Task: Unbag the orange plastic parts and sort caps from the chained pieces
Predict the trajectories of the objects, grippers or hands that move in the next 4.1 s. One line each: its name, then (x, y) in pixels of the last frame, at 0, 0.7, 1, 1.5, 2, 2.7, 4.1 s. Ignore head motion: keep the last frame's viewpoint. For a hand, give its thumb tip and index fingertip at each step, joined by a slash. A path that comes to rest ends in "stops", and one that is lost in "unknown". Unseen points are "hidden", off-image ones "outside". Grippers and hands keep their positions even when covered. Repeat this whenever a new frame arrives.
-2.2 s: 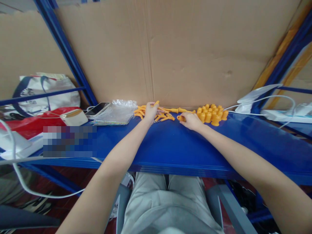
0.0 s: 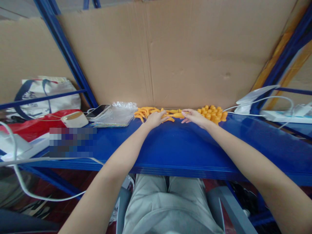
orange T-handle corkscrew: (165, 115) (165, 114) (165, 115) (166, 115) (166, 115) (166, 115) (192, 109)
left hand: (168, 117)/(165, 116) (167, 116)/(164, 115) (169, 117)/(166, 116) (169, 118)/(167, 117) (169, 118)/(167, 116) (170, 117)/(167, 116) (164, 121)/(164, 123)
right hand: (180, 113)/(179, 111) (179, 114)/(180, 113) (181, 110)/(180, 116) (181, 107)/(182, 120) (181, 111)/(179, 115) (181, 108)/(180, 114) (191, 117)/(192, 114)

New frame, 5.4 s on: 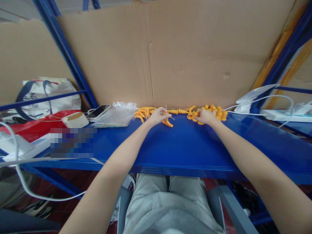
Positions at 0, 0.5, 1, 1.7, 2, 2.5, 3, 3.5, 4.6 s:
orange plastic cap: (197, 114) (193, 106) (185, 113) (183, 115) (181, 117) stops
left hand: (170, 115)/(166, 113) (170, 121)/(166, 123) (165, 116)/(165, 115) (163, 116)/(163, 115) (166, 117)/(166, 114) stops
right hand: (195, 117)/(197, 116) (191, 109)/(191, 104) (187, 115)/(183, 112) (183, 117)/(181, 115) (180, 118)/(178, 116) (180, 119)/(179, 112) (181, 113)/(183, 115) (182, 112)/(185, 116) (178, 110)/(183, 119)

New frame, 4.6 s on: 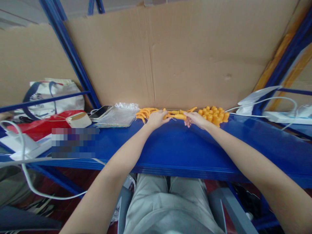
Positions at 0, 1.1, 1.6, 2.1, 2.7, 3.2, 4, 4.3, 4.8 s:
orange T-handle corkscrew: (168, 115) (171, 114) (171, 114) (172, 111) (188, 104) (191, 110) stops
orange plastic cap: (181, 116) hidden (184, 116) (187, 112) (198, 107) hidden hidden hidden hidden
orange T-handle corkscrew: hidden hidden hidden hidden hidden hidden (163, 117) (160, 116) (159, 107)
orange T-handle corkscrew: hidden hidden hidden hidden hidden hidden hidden (166, 120) (158, 123)
orange plastic cap: hidden hidden hidden hidden (192, 117) (190, 115) (184, 117) stops
left hand: (169, 118)/(165, 115) (175, 118)/(171, 114) (176, 118)/(171, 114) (173, 116)/(174, 108) (173, 123)/(176, 117) (173, 123)/(175, 121) (166, 121)/(168, 119) (163, 119)/(164, 119) (157, 111)/(159, 102)

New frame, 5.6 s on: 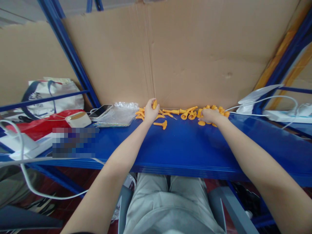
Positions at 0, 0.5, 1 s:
orange T-handle corkscrew: (155, 105) (167, 117) (167, 116)
orange plastic cap: (200, 114) (189, 119) (186, 118)
left hand: (157, 105)/(157, 98) (166, 118)/(168, 114) (164, 119)/(164, 114)
right hand: (199, 119)/(200, 117) (183, 123)/(188, 123) (186, 121)/(185, 116)

